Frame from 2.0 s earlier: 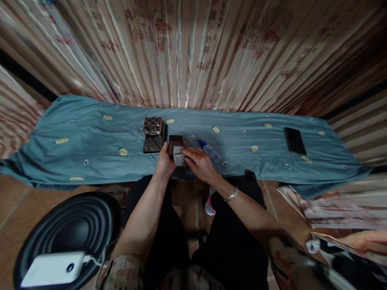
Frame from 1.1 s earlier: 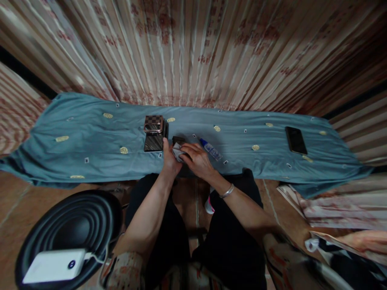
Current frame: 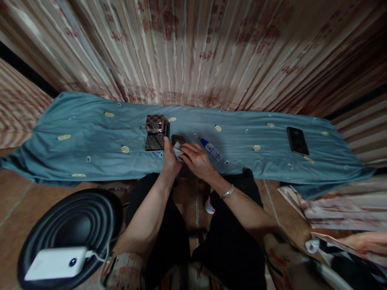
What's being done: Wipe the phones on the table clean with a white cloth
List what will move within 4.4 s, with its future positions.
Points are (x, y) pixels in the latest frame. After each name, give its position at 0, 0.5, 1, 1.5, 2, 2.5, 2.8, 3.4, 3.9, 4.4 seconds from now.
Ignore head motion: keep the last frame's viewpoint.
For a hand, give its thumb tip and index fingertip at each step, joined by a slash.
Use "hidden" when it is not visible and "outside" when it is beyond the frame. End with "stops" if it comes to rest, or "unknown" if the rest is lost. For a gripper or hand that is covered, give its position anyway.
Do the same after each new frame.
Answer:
small dark folding phone: (178, 143) (180, 149) (184, 152) (183, 149) (182, 149) (179, 143) (180, 143) (183, 153) (179, 143) (183, 152)
white cloth: (178, 151) (181, 145) (183, 142) (182, 144) (185, 141) (179, 147) (178, 149) (183, 141) (176, 149) (185, 140)
left hand: (165, 137)/(177, 139) (170, 137)/(184, 138) (174, 138)/(188, 136) (174, 136)/(186, 136) (170, 137)/(186, 136) (165, 134)/(179, 137) (167, 135)/(180, 139) (175, 139)/(188, 138) (167, 136)/(180, 141) (174, 137)/(188, 138)
right hand: (179, 155)/(175, 150) (184, 149)/(179, 143) (189, 145)/(183, 136) (189, 150)/(180, 140) (192, 147)/(185, 137) (187, 155)/(177, 144) (181, 157)/(175, 148) (187, 148)/(181, 138) (185, 158)/(173, 147) (189, 146)/(184, 136)

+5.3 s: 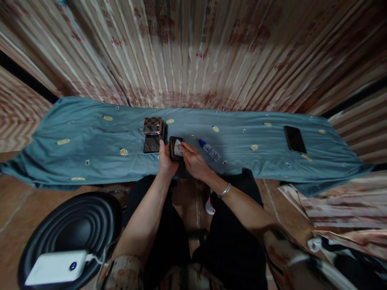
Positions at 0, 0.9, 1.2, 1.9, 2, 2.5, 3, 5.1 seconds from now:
small dark folding phone: (175, 148) (179, 153) (178, 150) (175, 147) (174, 146) (178, 147) (184, 151) (182, 154)
white cloth: (178, 147) (179, 143) (182, 142) (181, 143) (180, 146) (183, 144) (190, 142) (185, 142)
left hand: (161, 137)/(176, 140) (169, 138)/(183, 138) (168, 137)/(181, 139) (175, 141)/(172, 139) (174, 139)/(171, 139) (179, 142)/(176, 137) (186, 149)/(183, 141) (176, 139)/(189, 140)
right hand: (184, 156)/(175, 146) (186, 150)/(177, 138) (187, 149)/(181, 137) (184, 149)/(179, 140) (183, 152)/(178, 143) (185, 151)/(182, 141) (191, 142)/(185, 137) (189, 146)/(182, 138)

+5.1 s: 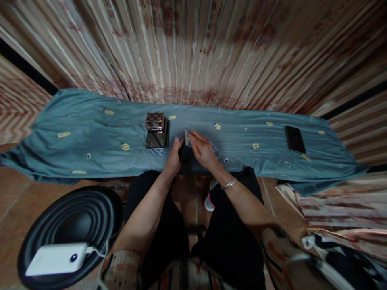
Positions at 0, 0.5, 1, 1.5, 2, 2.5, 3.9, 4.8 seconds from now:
small dark folding phone: (184, 150) (181, 145) (181, 151) (180, 151) (177, 141) (180, 143) (178, 142) (184, 146)
white cloth: (187, 139) (177, 147) (180, 144) (179, 144) (175, 151) (179, 149) (187, 148) (191, 139)
left hand: (179, 135)/(191, 137) (167, 132)/(187, 138) (170, 134)/(190, 138) (170, 132)/(188, 138) (163, 131)/(180, 137) (168, 134)/(181, 137) (164, 134)/(180, 134) (179, 141)/(183, 139)
right hand: (191, 143)/(184, 135) (182, 154)/(172, 150) (185, 150)/(176, 143) (184, 151)/(174, 144) (179, 157)/(170, 153) (181, 152)/(177, 142) (187, 151)/(186, 143) (192, 142)/(187, 143)

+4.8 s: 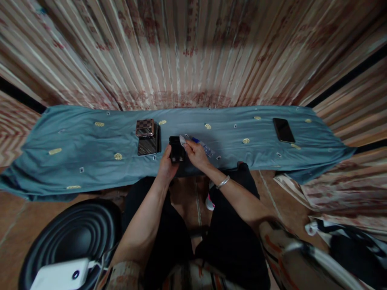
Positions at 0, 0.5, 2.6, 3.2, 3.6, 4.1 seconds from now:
left hand: (171, 145)/(174, 142) (177, 144)/(181, 142) (169, 142)/(176, 139) (172, 141)/(174, 141) (169, 141)/(168, 138) (180, 146)/(174, 140)
right hand: (184, 144)/(179, 146) (187, 137)/(181, 137) (189, 134)/(189, 144) (183, 140)/(185, 147) (183, 140)/(184, 143) (183, 139)/(184, 144)

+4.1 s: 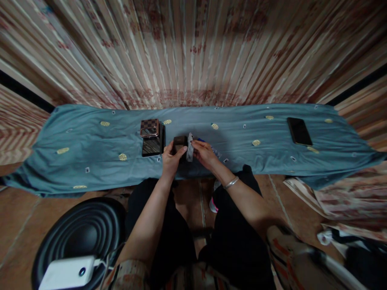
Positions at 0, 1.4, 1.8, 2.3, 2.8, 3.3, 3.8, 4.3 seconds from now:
small dark folding phone: (180, 147) (184, 148) (188, 152) (189, 152) (179, 146) (181, 147) (178, 143) (185, 150)
white cloth: (190, 147) (184, 143) (185, 141) (190, 142) (183, 147) (183, 147) (182, 150) (185, 142)
left hand: (185, 148)/(179, 141) (184, 147)/(185, 143) (189, 149)/(187, 144) (191, 152)/(188, 145) (179, 143)/(180, 144) (180, 144)/(182, 144) (178, 143)/(180, 145) (185, 148)/(187, 145)
right hand: (188, 141)/(189, 145) (187, 149)/(181, 137) (188, 148)/(181, 136) (191, 141)/(184, 137) (186, 151)/(178, 142) (187, 151)/(178, 142) (186, 153)/(178, 144) (186, 148)/(181, 135)

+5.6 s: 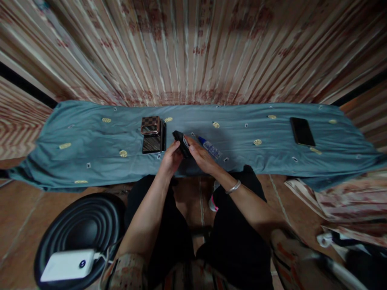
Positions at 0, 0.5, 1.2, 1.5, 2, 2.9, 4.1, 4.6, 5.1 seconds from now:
small dark folding phone: (181, 143) (177, 142) (176, 142) (176, 141) (176, 142) (178, 141) (189, 147) (189, 150) (193, 156)
white cloth: (186, 142) (188, 152) (185, 155) (186, 154) (184, 155) (188, 157) (195, 148) (193, 147) (192, 145)
left hand: (180, 141)/(183, 140) (176, 138)/(178, 139) (176, 138)/(176, 143) (172, 137)/(177, 139) (176, 139)/(176, 143) (183, 143)/(176, 136) (193, 151)/(188, 141) (190, 148)/(189, 141) (195, 151)/(194, 143)
right hand: (189, 147)/(181, 136) (189, 150)/(181, 144) (187, 152)/(181, 148) (187, 152)/(182, 148) (186, 152)/(182, 149) (185, 151)/(182, 150) (191, 141)/(189, 143) (189, 143)/(185, 139) (192, 142)/(185, 139)

